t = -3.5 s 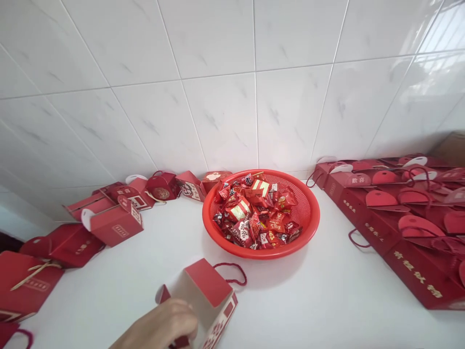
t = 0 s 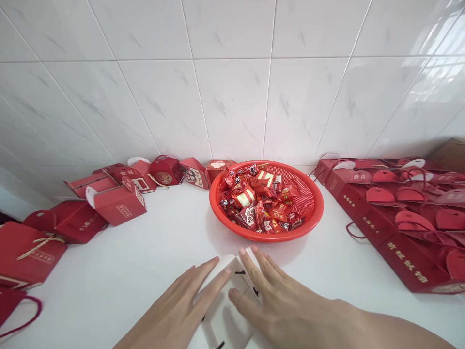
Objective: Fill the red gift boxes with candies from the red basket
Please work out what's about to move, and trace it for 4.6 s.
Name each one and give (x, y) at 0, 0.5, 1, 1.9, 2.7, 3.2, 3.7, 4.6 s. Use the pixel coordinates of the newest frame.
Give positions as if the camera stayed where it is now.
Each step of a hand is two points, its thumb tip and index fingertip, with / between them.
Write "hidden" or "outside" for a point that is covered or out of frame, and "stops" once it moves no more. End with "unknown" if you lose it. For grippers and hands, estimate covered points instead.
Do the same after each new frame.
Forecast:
red gift box with white interior: (228, 305) (227, 292) (228, 286) (233, 285) stops
dark red candy packet with white label: (248, 217) (248, 217) (248, 217) (255, 208) (256, 207) (274, 205) stops
left hand: outside/(228, 275) (223, 344)/(223, 256) (225, 328)/(215, 285) (226, 309)/(224, 274) (222, 294)/(226, 275) stops
right hand: (251, 316)/(230, 290) outside/(220, 266) (246, 320)/(227, 293) (256, 200)/(264, 202) (260, 198)/(265, 202) (265, 192)/(275, 196) (269, 232)/(258, 226) (265, 210)/(266, 210)

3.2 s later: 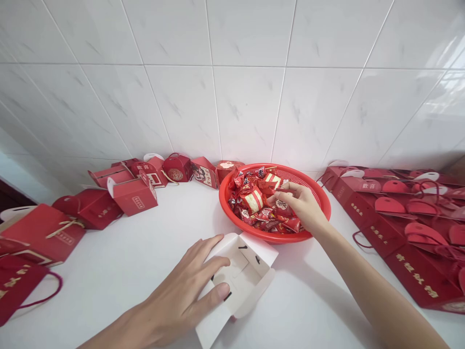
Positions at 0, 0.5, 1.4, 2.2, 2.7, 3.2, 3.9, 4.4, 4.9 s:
dark red candy packet with white label: (281, 206) (281, 205) (280, 203) hidden hidden hidden hidden hidden (283, 194)
right hand: (274, 192)/(282, 197) (275, 232)/(264, 225) (271, 210)/(272, 211) (265, 231)/(269, 230) (271, 228)/(265, 231) (267, 226)/(266, 231) (267, 227)/(266, 232) (273, 228)/(264, 226) (273, 190)/(275, 195)

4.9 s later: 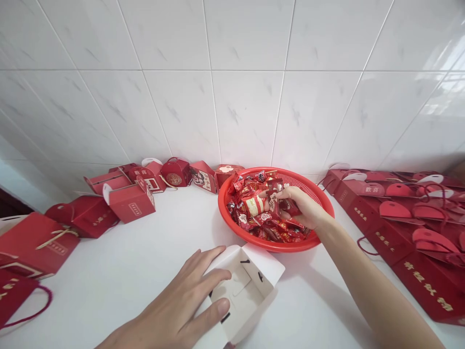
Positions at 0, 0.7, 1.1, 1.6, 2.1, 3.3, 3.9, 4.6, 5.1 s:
red gift box with white interior: (240, 294) (241, 294) (240, 295) (240, 295) (234, 312) stops
dark red candy packet with white label: (284, 201) (283, 190) (280, 186) (285, 202) (288, 197) (284, 225) (281, 228) (278, 229) (277, 231)
dark red candy packet with white label: (272, 204) (274, 210) (286, 204) (274, 188) (273, 191) (252, 230) (247, 234) (245, 234) (242, 234)
left hand: (229, 301)/(233, 283) (227, 302)/(233, 281) (227, 301)/(233, 281) (227, 301)/(234, 281) (214, 245)/(224, 246) (247, 239)/(249, 249) (241, 238)/(245, 251) (243, 236)/(247, 244) (245, 242)/(256, 243)
right hand: (274, 196)/(276, 202) (278, 198)/(270, 192) (275, 193)/(281, 192) (271, 191)/(277, 194) (269, 195)/(275, 199) (259, 234)/(246, 202) (256, 232)/(262, 237) (253, 234)/(261, 234) (250, 233)/(259, 235)

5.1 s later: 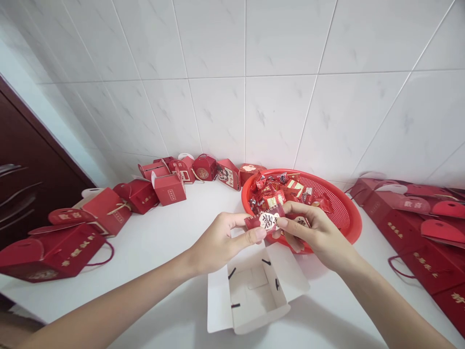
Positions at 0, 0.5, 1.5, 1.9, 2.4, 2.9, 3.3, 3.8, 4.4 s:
dark red candy packet with white label: (301, 225) (300, 224) (298, 224) (297, 224) (305, 226) (299, 212) (301, 212) (310, 203) (310, 200)
dark red candy packet with white label: (267, 223) (266, 224) (267, 220) (268, 214) (271, 225) (275, 233) (275, 234) (288, 207) hidden
left hand: (269, 230)/(278, 234) (269, 231)/(278, 234) (269, 236)/(280, 229) (266, 226)/(277, 229) (253, 223)/(264, 222) (258, 234)/(271, 232) (267, 239)/(260, 255) (265, 231)/(264, 243) (281, 226)/(278, 225)
right hand: (275, 222)/(282, 227) (276, 223)/(281, 225) (277, 218)/(280, 225) (277, 211)/(280, 219) (298, 210)/(291, 211) (292, 198)/(284, 199) (290, 199)/(282, 201) (290, 206)/(290, 198) (304, 207)/(302, 204)

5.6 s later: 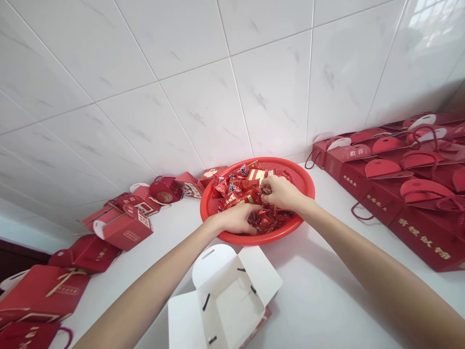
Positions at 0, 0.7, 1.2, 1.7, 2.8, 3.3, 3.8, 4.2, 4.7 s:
dark red candy packet with white label: (266, 189) (269, 186) (269, 182) (265, 185) (270, 177) (271, 179) hidden hidden hidden
small red candy with black-and-white emblem: hidden (257, 199) (258, 193) (253, 188) (257, 185) (261, 187) hidden hidden hidden
red candy packet marked 520: hidden hidden hidden (253, 221) (253, 221) (257, 222) (256, 198) (247, 194) (244, 194)
left hand: (255, 232)/(265, 220) (252, 207)/(261, 198) (250, 203)/(258, 190) (248, 197)/(253, 186) (252, 204)/(258, 193) (254, 224)/(258, 224) (255, 197)/(253, 206) (249, 186)/(250, 193) (249, 200)/(237, 205)
right hand: (267, 197)/(264, 196) (265, 193)/(265, 194) (260, 186)/(259, 192) (250, 177)/(261, 189) (253, 182)/(260, 181) (258, 180)/(262, 182) (252, 184)/(259, 190) (248, 191)/(249, 194) (248, 181)/(257, 188)

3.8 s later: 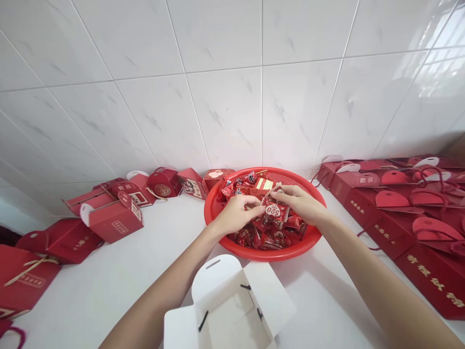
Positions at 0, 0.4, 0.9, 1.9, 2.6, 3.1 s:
red candy packet marked 520: (272, 209) (265, 203) (263, 204) (272, 208) (277, 204) (278, 203)
red candy packet with white print: hidden hidden hidden hidden (259, 229) (262, 213)
left hand: (267, 208)/(263, 216) (265, 196)/(262, 202) (262, 209)/(248, 213) (269, 202)/(262, 211) (257, 229)/(267, 221) (262, 213)/(265, 202)
right hand: (267, 193)/(271, 201) (264, 200)/(262, 203) (267, 190)/(271, 198) (267, 196)/(266, 197) (270, 197)/(270, 193) (272, 196)/(271, 192)

